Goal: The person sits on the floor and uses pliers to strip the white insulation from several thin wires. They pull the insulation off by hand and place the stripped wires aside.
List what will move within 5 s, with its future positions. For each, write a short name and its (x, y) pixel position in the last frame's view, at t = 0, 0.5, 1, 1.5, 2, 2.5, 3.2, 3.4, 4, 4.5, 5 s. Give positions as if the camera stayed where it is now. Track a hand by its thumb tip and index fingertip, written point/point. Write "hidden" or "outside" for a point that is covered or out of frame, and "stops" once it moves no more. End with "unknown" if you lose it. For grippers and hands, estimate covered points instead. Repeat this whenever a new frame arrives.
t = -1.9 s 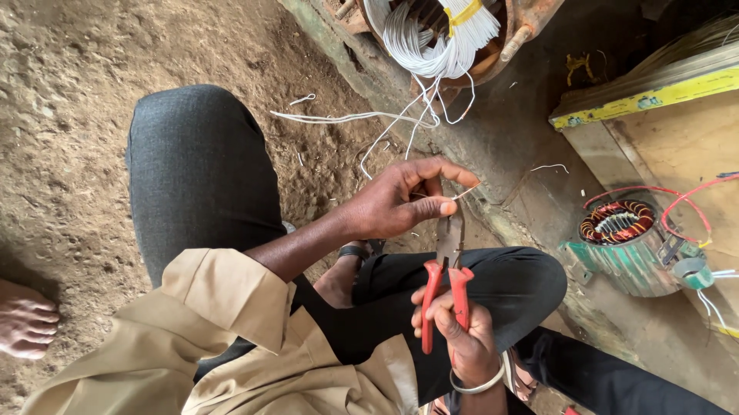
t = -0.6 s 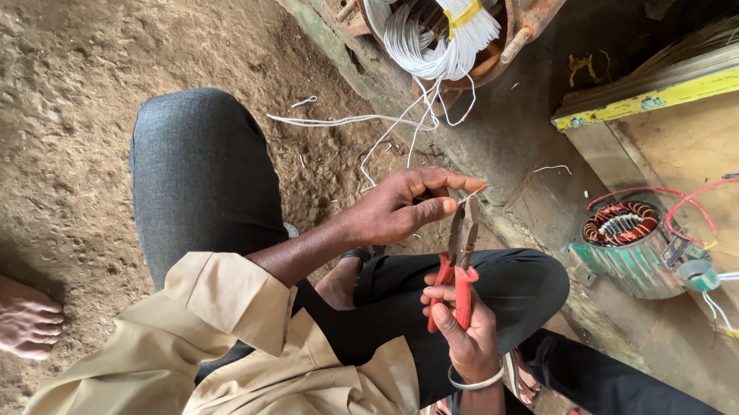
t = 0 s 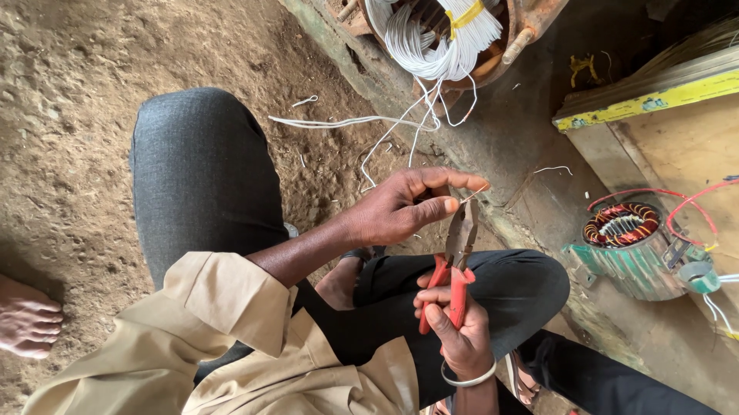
red-handled pliers: (455, 261) (452, 258) (452, 259) (450, 263) (442, 266) (523, 205) (522, 199) (528, 202) (520, 194) (508, 202) (542, 208)
white wire leads with stripped copper tips: (411, 152) (410, 151) (409, 151) (411, 153) (407, 151) (410, 161) (411, 160) (416, 162) (407, 160) (412, 158) (415, 184)
left hand: (458, 207)/(483, 182) (456, 206)/(480, 182) (455, 207)/(478, 183) (457, 208)/(481, 186) (453, 207)/(475, 185) (457, 226)/(465, 217) (434, 225)/(467, 217) (430, 226)/(470, 223) (436, 210)/(447, 204) (446, 210)/(454, 202) (434, 193)/(448, 179)
right hand: (430, 311)/(424, 297) (436, 306)/(422, 293) (433, 309)/(425, 290) (442, 319)/(424, 316) (430, 316)/(425, 323) (485, 238)/(479, 217) (475, 239)/(478, 211) (471, 246)/(482, 222) (462, 219)/(461, 216) (461, 221)/(462, 207) (474, 230)/(483, 224)

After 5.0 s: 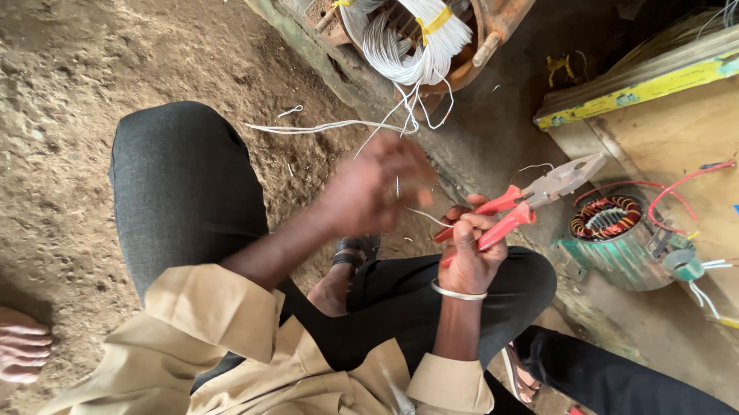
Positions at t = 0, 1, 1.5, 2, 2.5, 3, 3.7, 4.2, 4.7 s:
red-handled pliers: (524, 202) (470, 223) (463, 217) (466, 261) (472, 274) (451, 235) (431, 197) (427, 207) (418, 209)
white wire leads with stripped copper tips: (398, 184) (384, 176) (385, 176) (396, 180) (395, 182) (397, 180) (391, 171) (390, 161) (389, 162)
left hand: (417, 192)/(429, 178) (371, 198)/(376, 213) (376, 231)/(385, 241) (390, 237)/(395, 246) (392, 239)/(399, 247) (383, 246)/(388, 266) (372, 209)/(358, 223) (391, 193)/(393, 190) (383, 195)/(371, 203)
right hand: (459, 228)/(468, 221) (416, 254)/(421, 246) (417, 251)/(419, 246) (413, 282)/(417, 269) (404, 288)/(410, 282) (413, 272)/(414, 254) (397, 231)/(395, 227) (400, 232)/(395, 232) (383, 241)/(392, 231)

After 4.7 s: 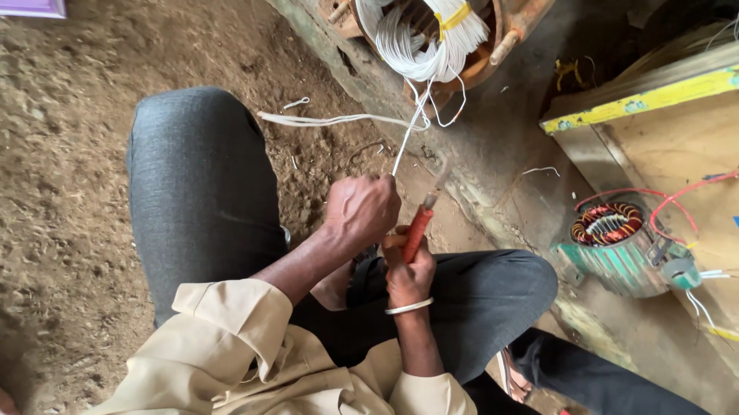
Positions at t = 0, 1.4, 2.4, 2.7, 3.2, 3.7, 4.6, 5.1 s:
red-handled pliers: (424, 212) (439, 233) (436, 236) (433, 237) (426, 241) (439, 247) (452, 246) (453, 258)
white wire leads with stripped copper tips: (397, 164) (416, 172) (408, 174) (405, 175) (403, 171) (404, 174) (396, 179) (403, 180)
left hand: (389, 196)/(377, 204) (420, 212)/(419, 212) (411, 212)/(405, 213) (405, 227)/(399, 219) (399, 224)/(402, 212) (410, 232)/(405, 224) (412, 237)/(405, 235) (421, 258)/(415, 255)
right hand: (388, 242)/(397, 233) (428, 245)/(412, 239) (404, 252)/(403, 254) (396, 257)/(399, 251) (415, 259)/(405, 249) (416, 274)/(409, 265) (419, 262)/(413, 259) (423, 264)/(421, 263)

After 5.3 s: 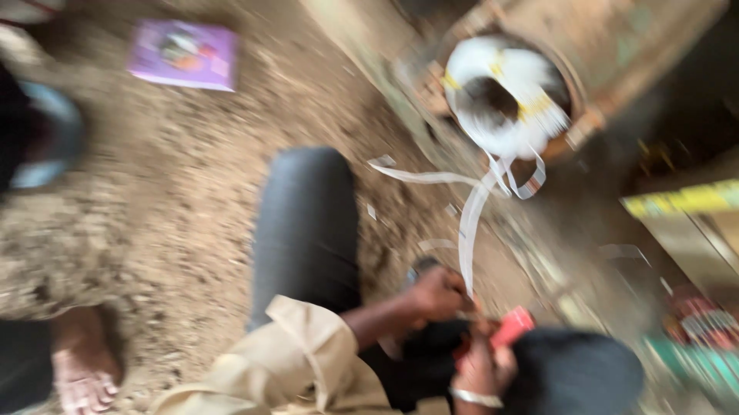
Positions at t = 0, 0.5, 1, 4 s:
red-handled pliers: (512, 326) (506, 321) (554, 317) (397, 209)
white wire leads with stripped copper tips: (466, 236) (478, 265) (488, 255) (454, 272)
pair of white insulated wire leads: (430, 178) (430, 178) (430, 178) (352, 213)
left hand: (475, 308)/(473, 303) (484, 324)/(474, 325) (455, 296)/(449, 295) (333, 268)/(351, 251)
right hand: (482, 325)/(479, 330) (476, 302)/(475, 305) (521, 338)/(512, 328) (368, 251)/(362, 236)

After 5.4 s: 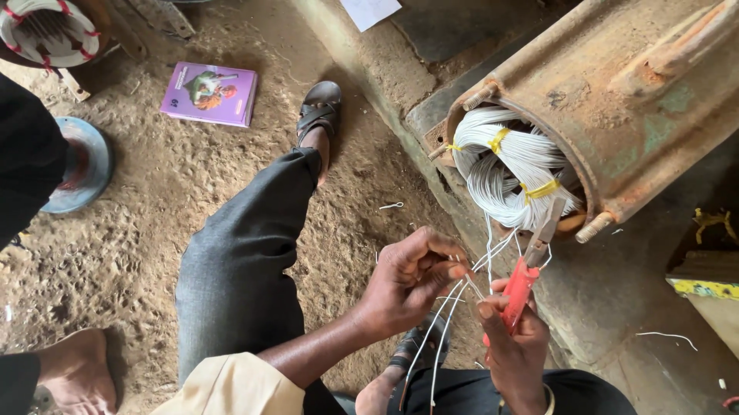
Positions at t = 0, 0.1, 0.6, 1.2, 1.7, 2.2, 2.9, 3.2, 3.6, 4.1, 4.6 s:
red-handled pliers: (525, 270) (522, 270) (522, 270) (500, 275) (621, 303) (589, 328) (600, 313) (604, 307) (583, 322) (506, 317) (503, 318)
pair of white insulated wire leads: (471, 281) (469, 283) (464, 280) (469, 283) (397, 199) (552, 254) (527, 319) (518, 311) (489, 260) stops
left hand: (459, 274)/(456, 260) (458, 271)/(456, 258) (452, 262)/(458, 262) (463, 281)/(470, 282) (361, 178)/(371, 179) (537, 271)/(547, 268) (508, 335)/(504, 320) (501, 314)/(497, 307) (485, 263)/(476, 267) (486, 277)/(479, 283) (484, 288)/(478, 286)
right hand: (483, 310)/(481, 307) (481, 311)/(479, 307) (476, 307)/(477, 308) (464, 307)/(467, 293) (555, 319)/(560, 296) (538, 346)/(544, 325) (539, 336)/(538, 326) (547, 331)/(543, 325) (552, 371)/(538, 336) (494, 364)/(498, 313) (489, 367)/(485, 329)

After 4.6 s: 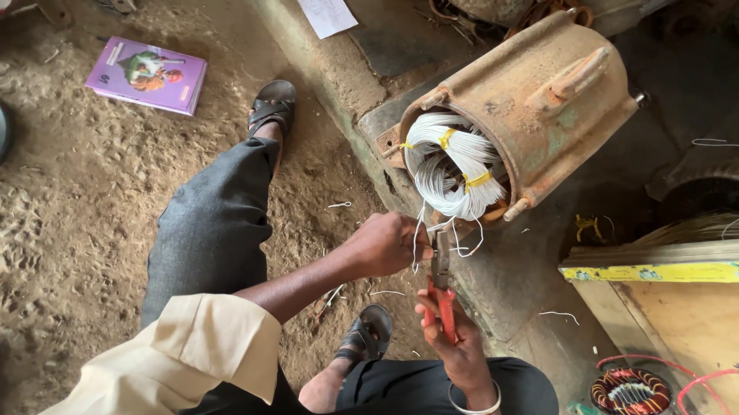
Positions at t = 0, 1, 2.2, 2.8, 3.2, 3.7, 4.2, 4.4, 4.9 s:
red-handled pliers: (440, 286) (469, 279) (433, 291) (453, 311) (433, 302) (465, 307) (457, 320) (446, 313) (475, 307)
pair of white insulated wire leads: (432, 236) (443, 260) (431, 251) (435, 269) (428, 265) (435, 269) (439, 281) (440, 276) (443, 275)
left hand: (428, 254)/(423, 254) outside (440, 267)/(408, 267) (437, 306)/(413, 280) (430, 285)/(402, 275) (435, 284)/(401, 274) (444, 316)/(406, 292) (444, 306)/(411, 286) (446, 302)/(407, 288)
right hand: (428, 328)/(424, 298) (452, 306)/(453, 296) (430, 314)/(405, 307) (447, 349)/(435, 350) (435, 342)/(412, 333) (455, 344)/(436, 325) (452, 360)/(437, 350) (446, 351)/(424, 335) (466, 350)/(455, 317)

